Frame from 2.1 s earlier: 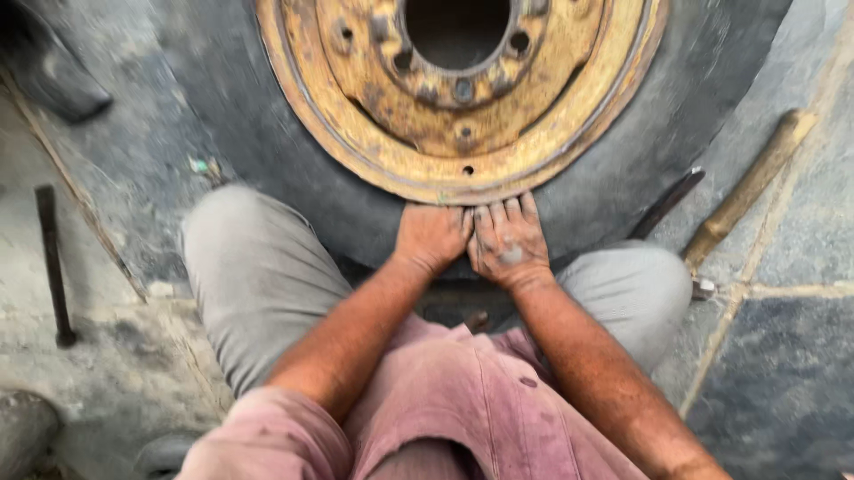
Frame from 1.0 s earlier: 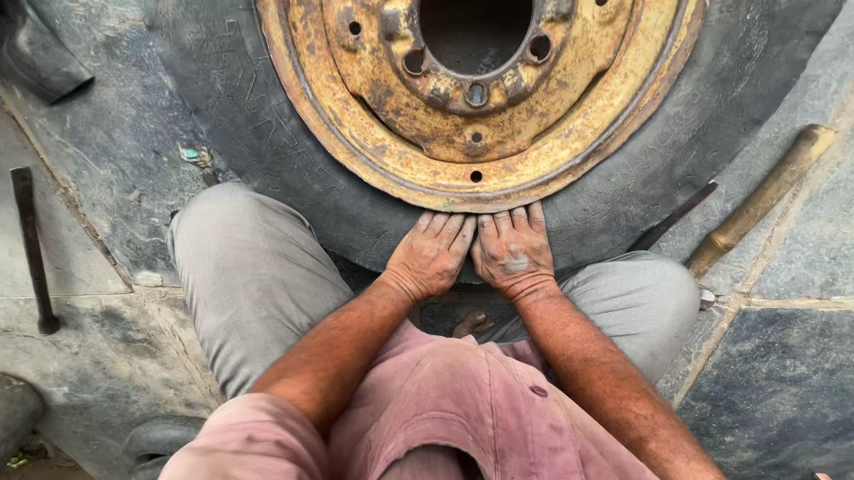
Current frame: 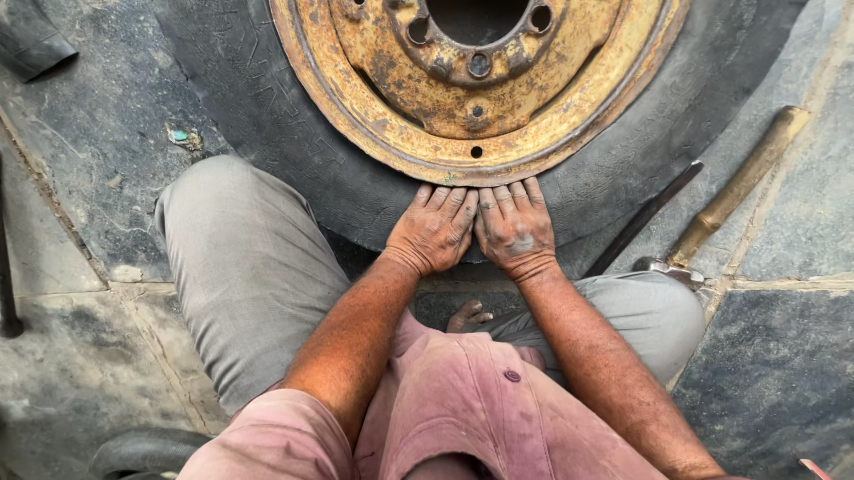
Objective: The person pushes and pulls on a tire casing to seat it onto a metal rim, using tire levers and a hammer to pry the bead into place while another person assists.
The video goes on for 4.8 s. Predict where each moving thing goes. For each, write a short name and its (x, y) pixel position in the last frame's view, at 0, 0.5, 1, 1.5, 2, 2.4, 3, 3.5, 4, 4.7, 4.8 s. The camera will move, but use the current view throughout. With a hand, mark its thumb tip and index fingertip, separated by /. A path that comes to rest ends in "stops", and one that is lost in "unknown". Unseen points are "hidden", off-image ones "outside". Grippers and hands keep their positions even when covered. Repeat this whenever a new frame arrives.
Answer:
black rubber tire: (594, 193) (595, 194) (601, 190) (607, 180) (617, 182) (601, 178) (599, 176) (562, 197) (575, 193) (560, 199) (550, 207)
rusty yellow wheel rim: (478, 67) (484, 56) (477, 37) (447, 49) (432, 55) (440, 34) (453, 56) (472, 129) stops
flat-tipped steel tire lever: (638, 224) (638, 224) (638, 224) (638, 224) (638, 224) (638, 224) (638, 224) (638, 224) (660, 195) (670, 258) (653, 264)
left hand: (472, 233)/(473, 194) (469, 231)/(470, 191) (471, 232)/(472, 194) (471, 235)/(472, 198) (467, 231)/(472, 197) (468, 237)/(481, 210) (478, 247)/(480, 209) (491, 253)/(488, 196) stops
right hand: (482, 215)/(483, 183) (481, 210)/(485, 179) (477, 209)/(481, 188) (476, 216)/(479, 186) (501, 195)/(508, 161) (487, 157)/(501, 109) (486, 157)/(501, 113) (706, 173)/(685, 162) (631, 295)/(606, 301) (718, 362)/(722, 380) (722, 355)/(736, 363)

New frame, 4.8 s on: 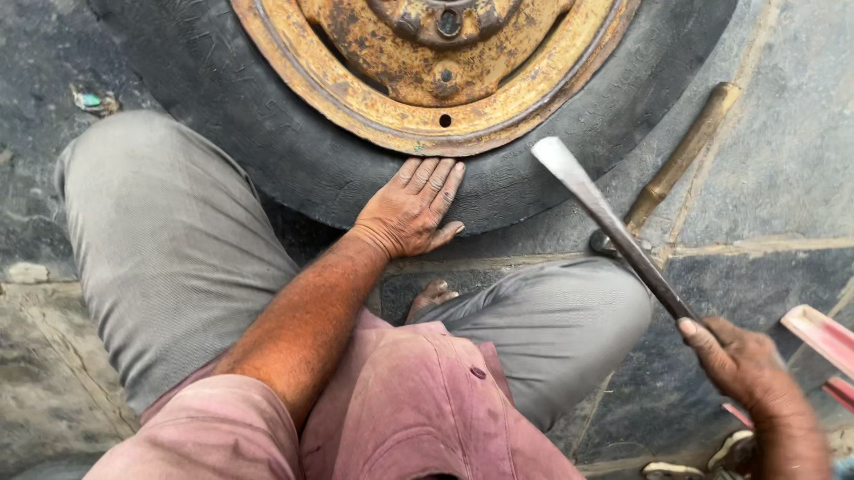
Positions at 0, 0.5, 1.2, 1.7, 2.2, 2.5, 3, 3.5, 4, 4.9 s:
black rubber tire: (520, 173) (509, 189) (507, 176) (513, 170) (514, 177) (491, 187) (440, 178) (435, 177) (443, 179) (440, 182)
flat-tipped steel tire lever: (617, 233) (588, 220) (554, 202) (567, 197) (570, 199) (557, 199) (538, 206) (564, 219) (555, 212) (520, 208)
left hand: (459, 226)/(457, 162) (466, 222)/(464, 158) (469, 208)/(470, 159) (473, 200)/(475, 153) (471, 204)/(474, 160) (457, 195)/(464, 144) (385, 132)/(353, 68) (381, 131)/(356, 74) (382, 130)/(357, 71) (386, 132)/(358, 66)
right hand: (684, 318)/(693, 326) (659, 303)/(675, 301) (581, 282)/(585, 278) (585, 271)/(591, 272) (578, 262)/(588, 266) (574, 266)/(588, 270) (554, 273)/(567, 277) (581, 296)/(587, 310) (577, 296)/(594, 307) (531, 275)/(545, 283)

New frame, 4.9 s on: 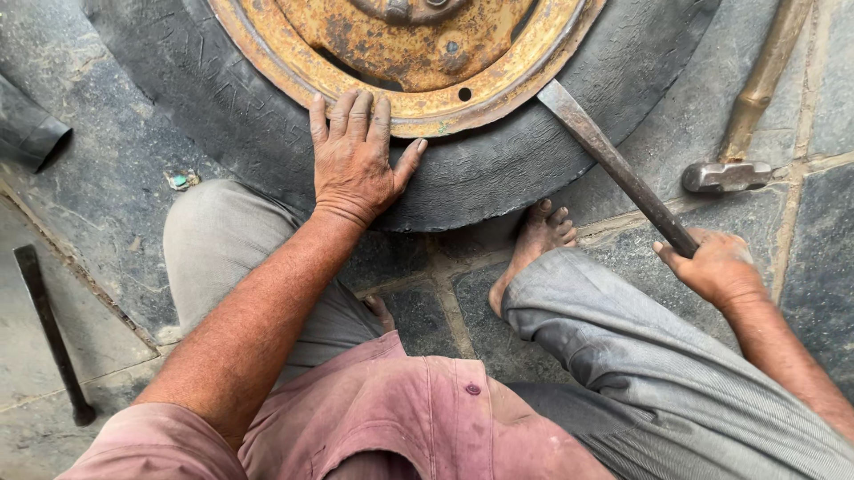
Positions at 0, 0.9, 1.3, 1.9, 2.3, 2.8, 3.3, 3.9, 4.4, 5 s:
black rubber tire: (494, 171) (495, 148) (500, 159) (498, 161) (494, 159) (501, 163) (496, 161) (502, 161) (493, 163) (485, 170)
flat-tipped steel tire lever: (621, 171) (621, 146) (624, 150) (625, 154) (633, 156) (660, 148) (661, 146) (644, 150) (649, 152) (683, 150)
left hand: (425, 140)/(381, 90) (415, 120)/(367, 65) (420, 136)/(368, 84) (420, 138)/(373, 88) (422, 136)/(371, 88) (429, 137)/(382, 85) (427, 136)/(378, 84) (430, 142)/(390, 99) (418, 130)/(376, 78) (411, 138)/(370, 92)
right hand: (654, 245)/(679, 251) (661, 213)/(678, 215) (661, 222)/(677, 225) (664, 228)/(681, 232) (673, 228)/(688, 223) (687, 227)/(708, 235) (688, 225)/(707, 229) (676, 229)/(695, 223) (690, 253)/(711, 249) (776, 250)/(793, 227)

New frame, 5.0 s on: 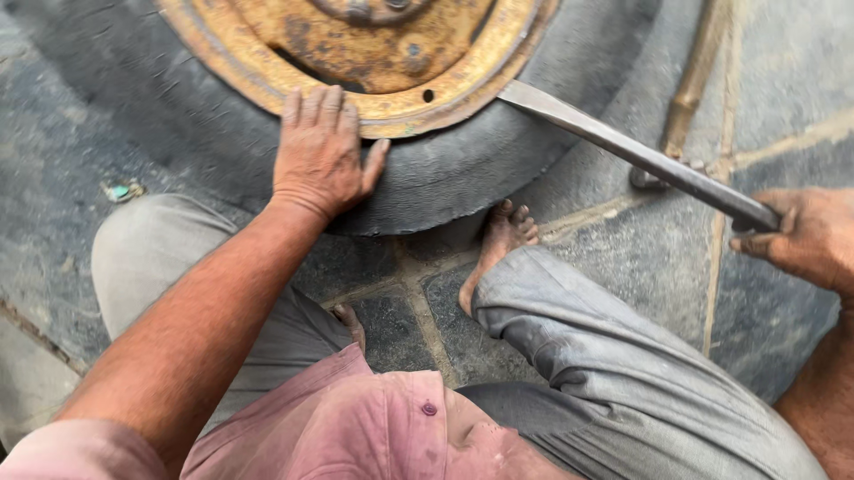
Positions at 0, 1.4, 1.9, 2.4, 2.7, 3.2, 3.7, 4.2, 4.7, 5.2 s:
black rubber tire: (460, 173) (460, 170) (459, 172) (457, 156) (460, 167) (467, 176) (462, 170) (467, 164) (476, 161) (453, 165)
rusty yellow wheel rim: (367, 40) (367, 40) (367, 40) (367, 40) (367, 40) (367, 40) (367, 40) (367, 40) (367, 40) outside
flat-tipped steel tire lever: hidden (785, 162) (645, 167) (664, 153) (728, 108) (636, 47) (807, 142) (638, 145) stops
right hand: (727, 243)/(740, 222) (735, 245)/(739, 231) (694, 231)/(711, 229) (719, 275)/(733, 248) (761, 179)/(769, 158) (730, 80)/(750, 66) (696, 201)/(706, 206) (689, 250)/(688, 252) outside outside

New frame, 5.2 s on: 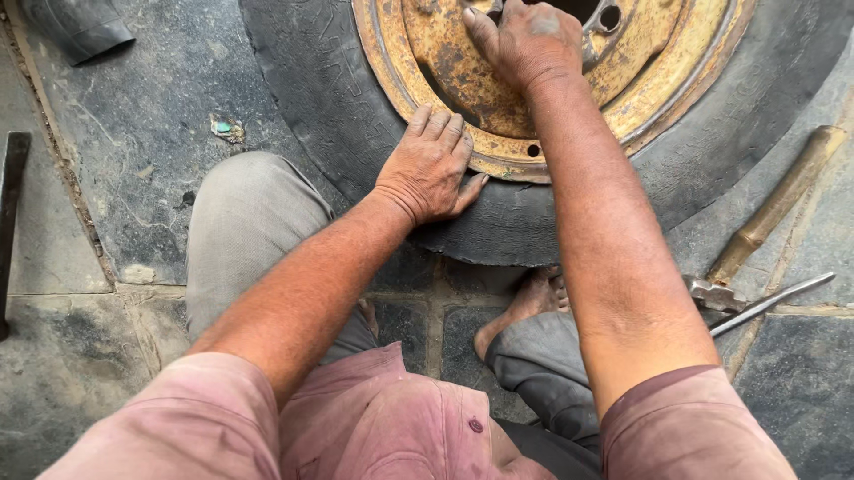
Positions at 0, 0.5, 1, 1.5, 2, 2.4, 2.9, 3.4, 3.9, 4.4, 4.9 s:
black rubber tire: (520, 220) (510, 208) (613, 200) (523, 223) (525, 222) (517, 226) (530, 220) (551, 209) (544, 207) (531, 204) (516, 204)
rusty yellow wheel rim: (554, 60) (570, 15) (550, 7) (534, 52) (538, 57) (529, 67) (536, 56) outside outside outside (552, 2)
left hand: (481, 176)/(461, 126) (481, 174)/(460, 128) (485, 173)/(465, 124) (488, 170)/(466, 119) (481, 179)/(460, 133) (487, 176)/(461, 130) (488, 179)/(459, 117) (492, 174)/(459, 109) (493, 169)/(460, 105) stops
right hand: (466, 13)/(513, 10) outside/(522, 6) (462, 41)/outside (588, 106)/(622, 95) (563, 110)/(613, 83) (533, 120)/(586, 74) (541, 143)/(590, 70) (592, 30)/(607, 6) (465, 9)/(523, 19) (463, 7)/(517, 21) (464, 18)/(517, 21)

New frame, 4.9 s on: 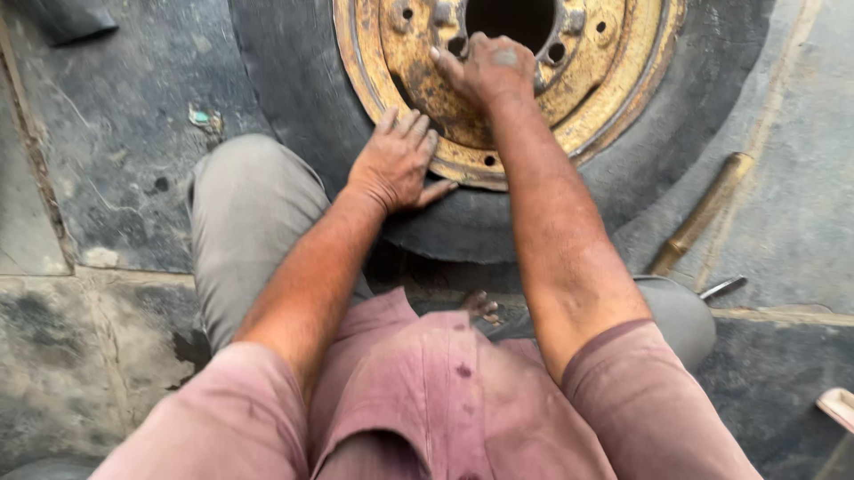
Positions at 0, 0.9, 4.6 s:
black rubber tire: (474, 224) (495, 245) (538, 230)
right hand: (432, 59)/(478, 65) (584, 39)/(586, 45) (710, 90)/(713, 90)

